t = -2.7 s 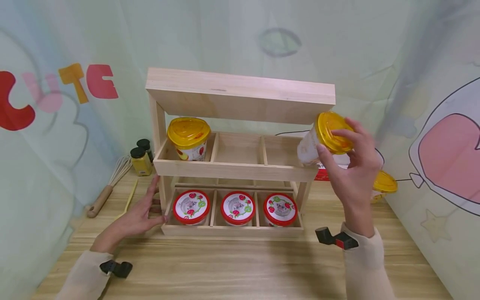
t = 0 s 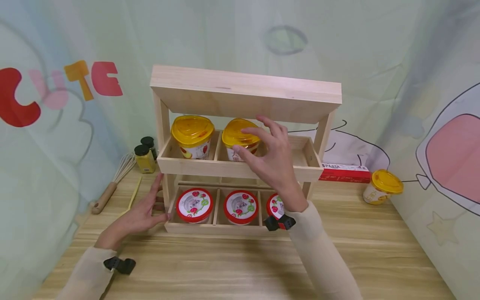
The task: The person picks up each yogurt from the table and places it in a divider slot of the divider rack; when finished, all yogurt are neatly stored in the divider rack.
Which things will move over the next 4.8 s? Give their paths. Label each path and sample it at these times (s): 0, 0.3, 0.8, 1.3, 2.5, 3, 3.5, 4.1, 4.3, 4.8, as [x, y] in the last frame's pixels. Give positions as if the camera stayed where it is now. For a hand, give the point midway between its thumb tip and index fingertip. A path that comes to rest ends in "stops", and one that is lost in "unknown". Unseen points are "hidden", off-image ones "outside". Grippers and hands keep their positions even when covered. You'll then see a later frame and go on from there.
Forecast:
right hand: [231, 141] [242, 140] [278, 144] [300, 148] [349, 156] [359, 157] [364, 159] [364, 168] stops

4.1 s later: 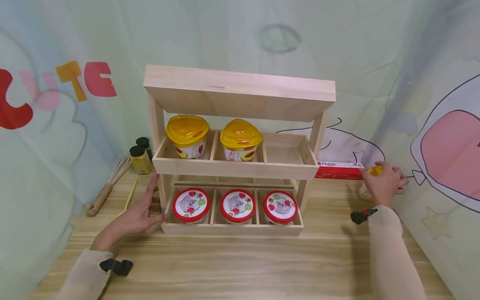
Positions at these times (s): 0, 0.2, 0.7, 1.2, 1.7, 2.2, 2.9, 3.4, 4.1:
yogurt cup with yellow lid: [377, 182] [376, 183] [375, 182] [372, 179] [372, 172] [374, 163] [376, 150] [367, 149] [344, 143]
right hand: [360, 165] [358, 166] [360, 165] [355, 164] [358, 155] [361, 149] [367, 136] [357, 135] [334, 130]

